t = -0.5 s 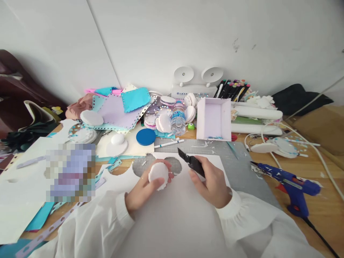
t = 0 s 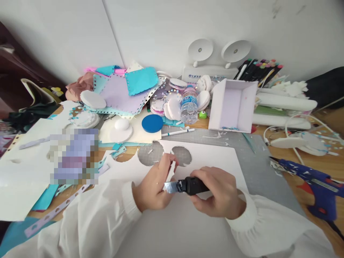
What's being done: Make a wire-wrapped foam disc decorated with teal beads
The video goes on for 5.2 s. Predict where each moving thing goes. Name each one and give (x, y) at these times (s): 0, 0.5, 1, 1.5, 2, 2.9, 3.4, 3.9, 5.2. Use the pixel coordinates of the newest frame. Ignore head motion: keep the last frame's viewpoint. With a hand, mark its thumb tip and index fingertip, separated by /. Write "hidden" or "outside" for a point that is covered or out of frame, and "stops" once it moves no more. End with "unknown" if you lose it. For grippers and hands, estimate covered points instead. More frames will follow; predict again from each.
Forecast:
white foam disc: (170, 174) (174, 172) (175, 174) (170, 175) (170, 180) (182, 169) (177, 171) (186, 176) (185, 176)
black utility knife: (189, 186) (188, 185) (187, 186) (188, 183) (205, 162) (199, 179) (201, 199) (201, 203) (234, 147)
left hand: (176, 182)/(177, 173) (181, 185)/(183, 175) (183, 187)/(184, 176) (182, 186)/(182, 177) (183, 189)/(184, 178) (185, 175)/(183, 170) (184, 176)/(186, 170) (187, 182)/(201, 168) (175, 185)/(185, 157)
right hand: (189, 190)/(192, 179) (187, 190)/(188, 176) (185, 189)/(188, 175) (186, 188)/(189, 175) (201, 166)/(203, 160) (203, 174)/(195, 172) (195, 178)/(191, 171) (200, 181)/(193, 175) (226, 148)/(228, 142)

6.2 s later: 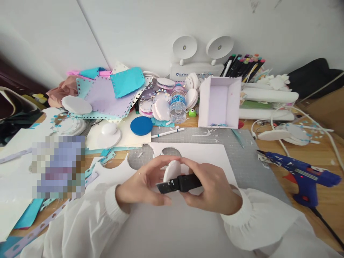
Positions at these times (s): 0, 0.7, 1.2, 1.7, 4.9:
white foam disc: (172, 173) (172, 172) (170, 173) (168, 179) (184, 181)
black utility knife: (185, 183) (186, 183) (187, 181) (199, 169) (207, 144)
left hand: (171, 205)/(180, 160) (173, 198)/(174, 163) (171, 200)/(172, 163) (169, 202)/(171, 164) unknown
right hand: (185, 185)/(180, 161) (183, 188)/(187, 175) (185, 186)/(187, 174) (195, 174)/(197, 164) (201, 146)/(206, 148)

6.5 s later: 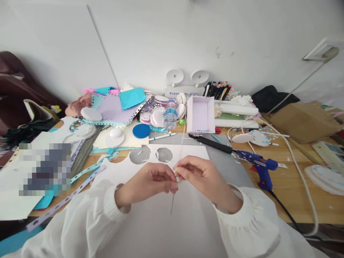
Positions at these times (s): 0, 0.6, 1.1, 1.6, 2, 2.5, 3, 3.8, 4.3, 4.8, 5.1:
thin silver wire: (177, 174) (172, 197) (175, 188) (171, 185) (168, 183) (168, 188) stops
left hand: (178, 186)/(176, 186) (165, 171)/(168, 179) (158, 173)/(160, 183) (117, 150)/(124, 166) (164, 181)/(154, 200) (171, 183)/(161, 214) (169, 183)/(163, 200) (172, 185)/(162, 198) (170, 185)/(163, 202) (170, 185)/(163, 203) (170, 189)/(161, 202)
right hand: (177, 169)/(176, 173) (178, 214)/(180, 222) (194, 188)/(194, 200) (231, 177)/(228, 178) (196, 194)/(194, 197) (170, 191)/(169, 193) (171, 188)/(170, 190) (172, 189)/(171, 192) (173, 191)/(171, 194) (171, 190)/(169, 195) (179, 198)/(168, 198)

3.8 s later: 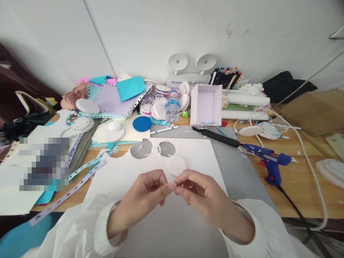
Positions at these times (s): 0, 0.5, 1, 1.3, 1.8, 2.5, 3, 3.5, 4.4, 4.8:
thin silver wire: (175, 188) (175, 189) (172, 189) (173, 189) (173, 179) (172, 195) (173, 177) (176, 175) (176, 201) (170, 176)
left hand: (177, 184)/(166, 196) (175, 184)/(167, 201) (174, 183)/(167, 201) (175, 187)/(164, 201) (170, 181)/(167, 182) (170, 197)/(168, 209) (164, 182)/(166, 191) (163, 180)/(163, 179) (172, 206)/(165, 219) (159, 176)/(160, 175)
right hand: (177, 187)/(175, 190) (178, 189)/(176, 192) (176, 188)/(174, 193) (185, 197)/(172, 197) (181, 178)/(178, 185) (189, 195)/(173, 201) (179, 179)/(182, 184) (187, 169)/(184, 177) (189, 197)/(188, 198) (180, 169)/(180, 180)

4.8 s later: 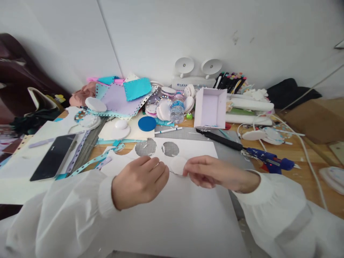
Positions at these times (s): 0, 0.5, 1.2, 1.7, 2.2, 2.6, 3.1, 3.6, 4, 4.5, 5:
thin silver wire: (176, 173) (175, 175) (176, 181) (175, 174) (177, 170) (174, 177) (177, 183) (174, 177) (174, 181) (177, 190) (172, 175)
left hand: (166, 173)/(167, 173) (167, 178)/(171, 173) (170, 190)/(175, 182) (169, 177)/(168, 183) (162, 172)/(164, 171) (165, 178)/(168, 175) (170, 192)/(163, 198) (165, 178)/(168, 175) (162, 175)/(164, 173) (165, 195)/(160, 204) (159, 174)/(160, 174)
right hand: (186, 168)/(185, 178) (181, 182)/(182, 187) (181, 190)/(183, 190) (186, 178)/(185, 182) (194, 161)/(191, 173) (180, 187)/(180, 189) (192, 173)/(184, 171) (182, 180)/(182, 192) (182, 197)/(187, 194) (190, 180)/(189, 184) (184, 175)/(183, 184)

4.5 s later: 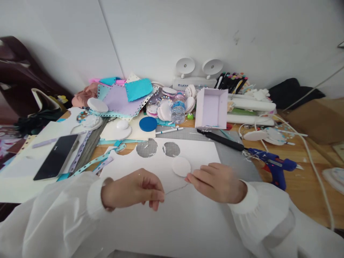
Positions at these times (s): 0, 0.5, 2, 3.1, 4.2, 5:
thin silver wire: (176, 190) (172, 175) (171, 177) (179, 202) (181, 183) (178, 195)
left hand: (164, 195)/(159, 204) (159, 174)/(160, 174) (156, 171)/(157, 175) (155, 212)/(147, 222) (172, 185)/(179, 178) (169, 184)/(171, 188)
right hand: (190, 180)/(189, 184) (184, 175)/(183, 184) (186, 179)/(186, 185) (211, 194)/(212, 208) (183, 171)/(185, 194) (180, 196)/(183, 199)

